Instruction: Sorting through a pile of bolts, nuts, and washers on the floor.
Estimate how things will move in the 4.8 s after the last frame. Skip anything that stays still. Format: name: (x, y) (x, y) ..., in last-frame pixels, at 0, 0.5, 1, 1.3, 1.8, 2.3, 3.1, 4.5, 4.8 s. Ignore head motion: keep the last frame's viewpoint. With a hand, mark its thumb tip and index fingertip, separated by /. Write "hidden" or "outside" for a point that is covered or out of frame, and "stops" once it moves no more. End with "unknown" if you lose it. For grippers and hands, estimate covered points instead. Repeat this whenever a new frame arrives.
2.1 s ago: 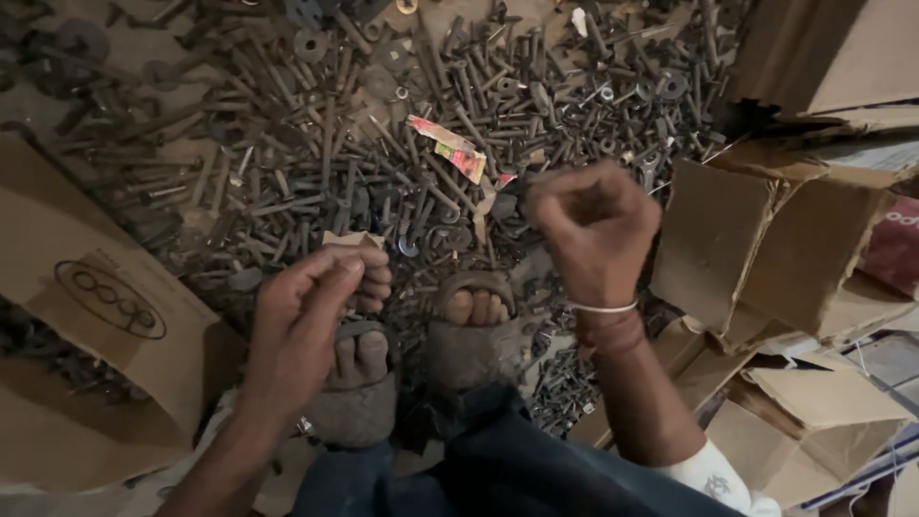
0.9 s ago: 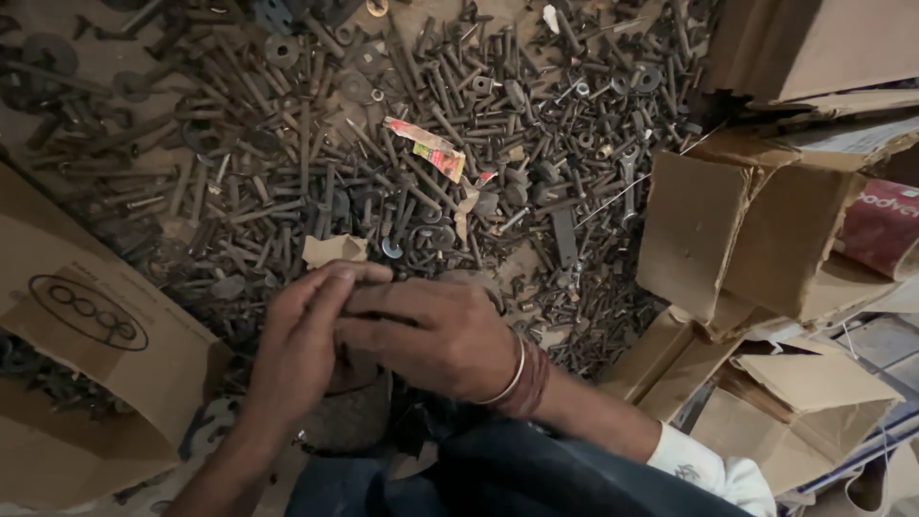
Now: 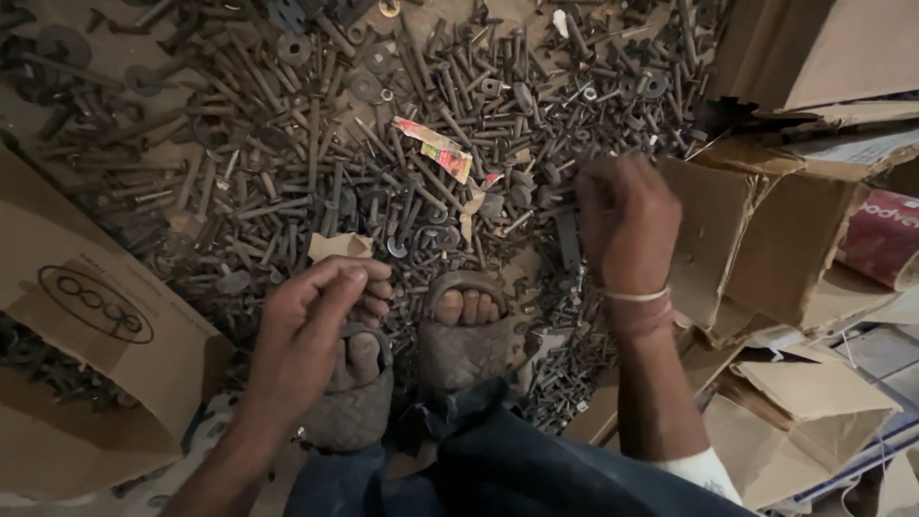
left hand: (353, 276)/(385, 277) (358, 276)/(388, 278) (361, 276)/(390, 279) (358, 277)/(388, 279) (360, 277)/(391, 279) (355, 279)/(384, 278) (354, 277)/(384, 278) (353, 257)/(384, 264) (355, 264)/(386, 267)
right hand: (588, 178)/(588, 173) (608, 144)/(619, 123) (481, 223)/(500, 170) (600, 151)/(597, 125) (557, 197)/(546, 156) (560, 124)/(596, 67) (629, 59)/outside (574, 56)/outside outside

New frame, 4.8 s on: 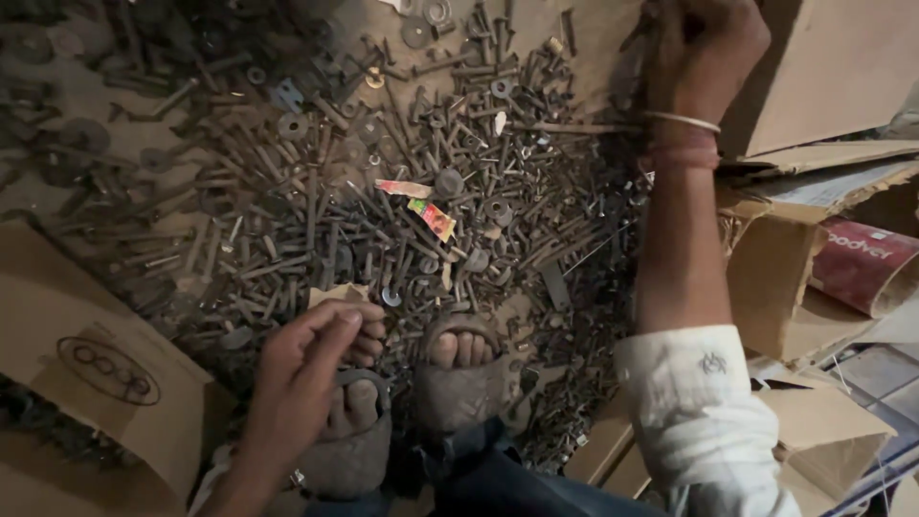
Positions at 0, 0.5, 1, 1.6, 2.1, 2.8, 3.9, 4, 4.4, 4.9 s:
handful of small dark fasteners: (355, 342) (355, 338) (354, 342) (303, 352) hidden hidden hidden hidden hidden hidden
left hand: (350, 319)/(379, 319) (349, 315)/(379, 316) (349, 319)/(377, 320) (269, 319)/(325, 305) outside (412, 469)/(403, 445) (452, 475)/(439, 459) (452, 475)/(435, 463) (452, 461)/(430, 465) (452, 462)/(434, 457)

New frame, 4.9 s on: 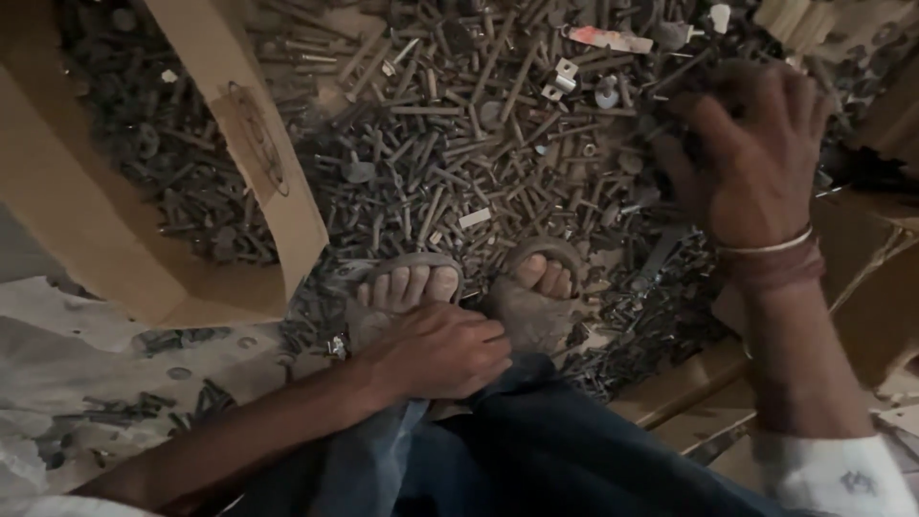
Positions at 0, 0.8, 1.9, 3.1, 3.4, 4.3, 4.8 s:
small white rectangular metal piece: (474, 218) (474, 218) (474, 218) (474, 218) (486, 216) (491, 230) (494, 240)
bunch of small dark nuts: hidden hidden hidden hidden hidden (502, 227) (513, 188)
left hand: (505, 367)/(485, 357) (503, 364)/(486, 356) (504, 365)/(481, 359) (499, 365)/(477, 358) (497, 365)/(478, 358) (501, 238)/(497, 203) (523, 204)/(512, 138)
right hand: (664, 152)/(676, 124) (605, 229)/(610, 220) (580, 204)/(579, 191) (476, 226)/(477, 198) (496, 223)/(492, 194) (516, 238)/(531, 225) (524, 208)/(557, 182)

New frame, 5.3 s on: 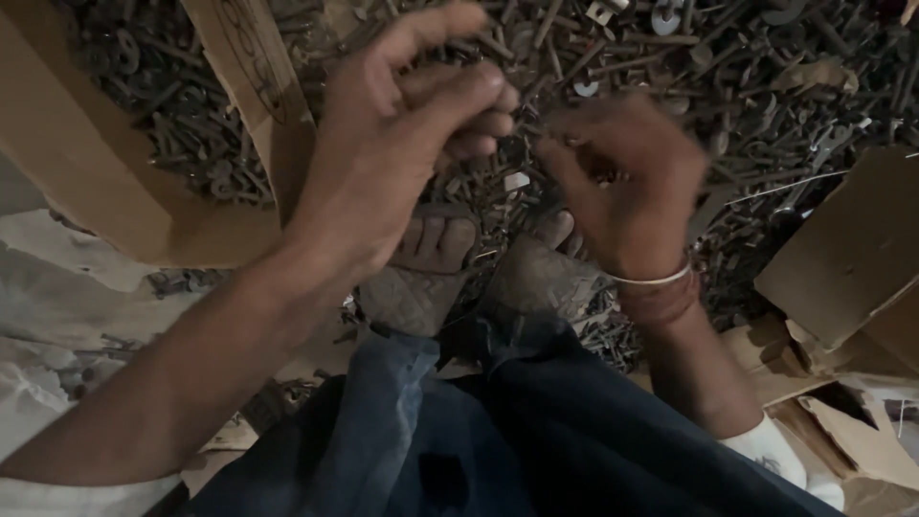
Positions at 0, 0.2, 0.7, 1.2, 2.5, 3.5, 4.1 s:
bunch of small dark nuts: (467, 103) (454, 113) (459, 140) (477, 148) (455, 147) (449, 158) (448, 162)
left hand: (480, 88)/(473, 29) (468, 88)/(492, 71) (489, 138)/(503, 125) (510, 152)/(520, 132) (462, 123)/(487, 122) (467, 133)/(490, 138) (465, 136)/(488, 143)
right hand: (538, 147)/(553, 119) (521, 166)/(522, 134) (538, 167)/(546, 143) (551, 158)/(561, 153) (483, 201)/(488, 171) (484, 190)/(498, 176) (489, 184)/(497, 169)

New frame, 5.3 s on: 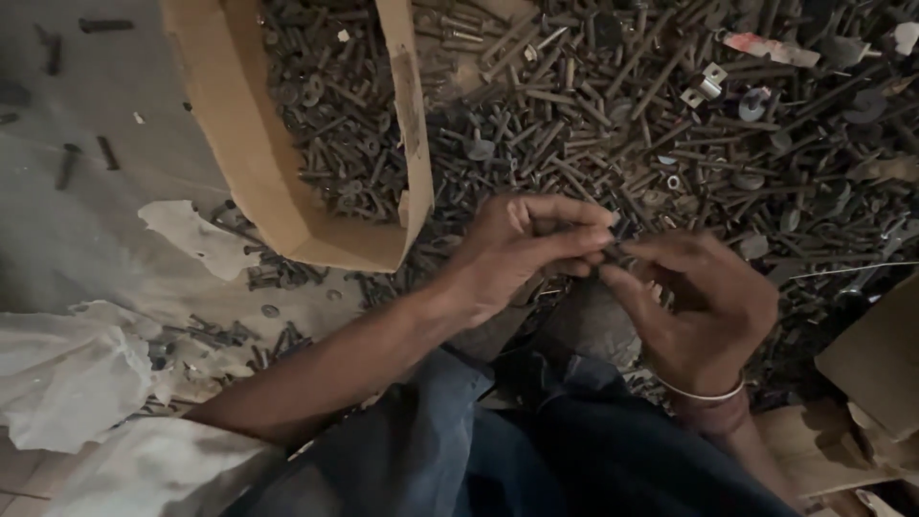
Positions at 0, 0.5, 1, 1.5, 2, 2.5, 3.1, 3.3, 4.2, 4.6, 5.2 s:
bunch of small dark nuts: (563, 250) (554, 256) (557, 267) (555, 273) (547, 276) (489, 273) (495, 275) (491, 273) (488, 285) (483, 287) (478, 290)
short cylindrical sleeve nut: (615, 254) (616, 258) (629, 266) (615, 271) (697, 285) hidden hidden hidden hidden hidden hidden
left hand: (587, 236)/(602, 218) (581, 242)/(597, 224) (586, 256)/(603, 237) (582, 259)/(612, 251) (585, 272)/(605, 264) (499, 238)/(502, 283) (502, 246)/(516, 274) (502, 245)/(513, 276) (505, 254)/(508, 288) (326, 412)/(334, 402) (310, 424)/(321, 418)
right hand: (608, 267)/(636, 243) (612, 256)/(645, 243) (601, 269)/(630, 242) (590, 293)/(613, 273) (658, 277)/(672, 260) (560, 179)/(550, 146) (631, 196)/(627, 189) (636, 198)/(629, 182) (534, 223)/(523, 204) (310, 355)/(315, 350) (294, 345)/(294, 345)

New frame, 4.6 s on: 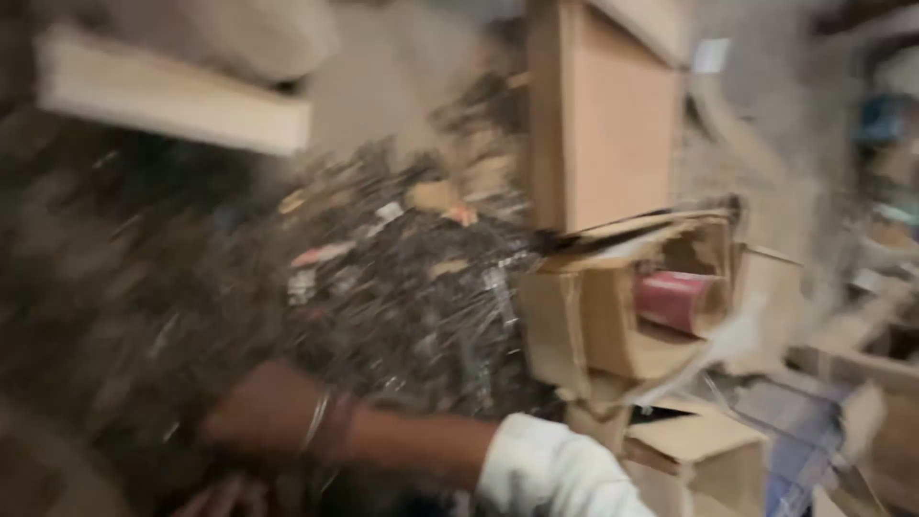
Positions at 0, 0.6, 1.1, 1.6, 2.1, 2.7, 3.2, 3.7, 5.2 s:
bunch of small dark nuts: (400, 359) (396, 360) (393, 362) (395, 330) (405, 332) (405, 330) (405, 330) (411, 329) (413, 287)
left hand: (254, 496)/(263, 483) (238, 509)/(251, 501) (401, 336)/(410, 364) (393, 294)/(425, 315) (407, 301)/(429, 315) (414, 302)/(435, 318) (414, 305)/(435, 319) (416, 304)/(437, 314) (396, 259)/(441, 256)
right hand: (230, 442)/(236, 435) (213, 431)/(213, 431) (395, 271)/(381, 264) (431, 337)/(426, 324) (453, 229)/(428, 200) (423, 201)/(389, 169) (421, 180)/(408, 156) (450, 185)/(465, 181) (464, 260)/(461, 243)

